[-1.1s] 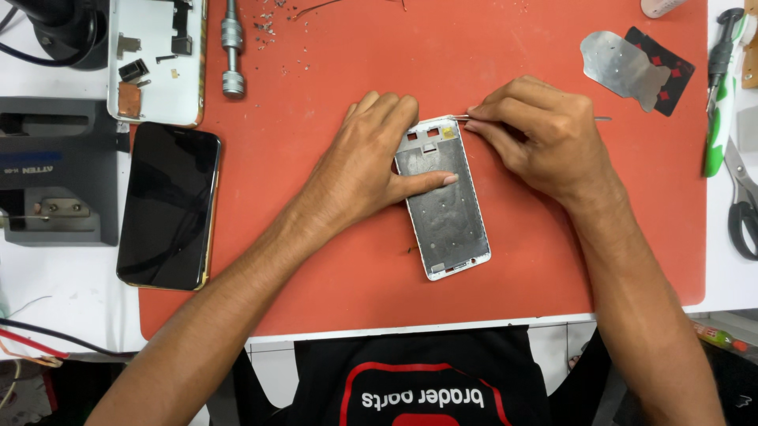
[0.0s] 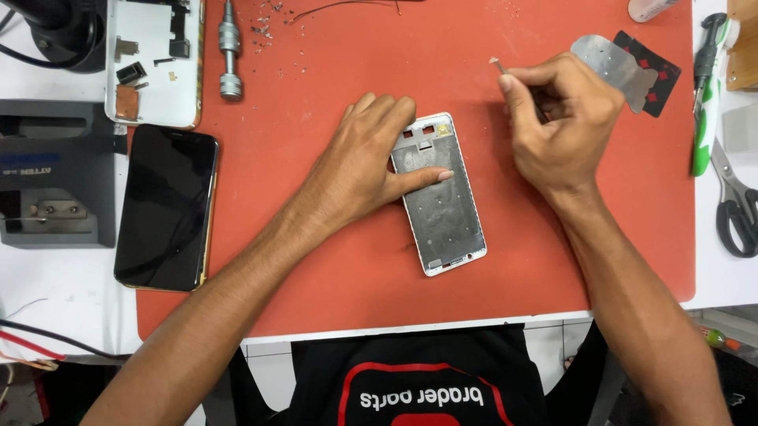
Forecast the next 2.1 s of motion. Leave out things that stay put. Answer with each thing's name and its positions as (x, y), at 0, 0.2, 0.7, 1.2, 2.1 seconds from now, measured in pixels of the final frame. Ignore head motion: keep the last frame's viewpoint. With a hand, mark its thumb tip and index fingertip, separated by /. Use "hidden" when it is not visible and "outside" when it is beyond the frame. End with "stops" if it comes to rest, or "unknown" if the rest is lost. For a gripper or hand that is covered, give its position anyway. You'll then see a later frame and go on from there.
thin metal tweezers: (535, 106) (525, 111) (509, 140) (530, 118) (534, 118)
left hand: (451, 177)/(406, 136) (452, 176)/(417, 131) (431, 127)/(441, 121) (351, 49)/(341, 70) (430, 158)/(381, 124)
right hand: (502, 81)/(505, 93) (490, 88)/(495, 93) (455, 133)/(453, 121) (495, 101)/(486, 104) (478, 115)/(480, 120)

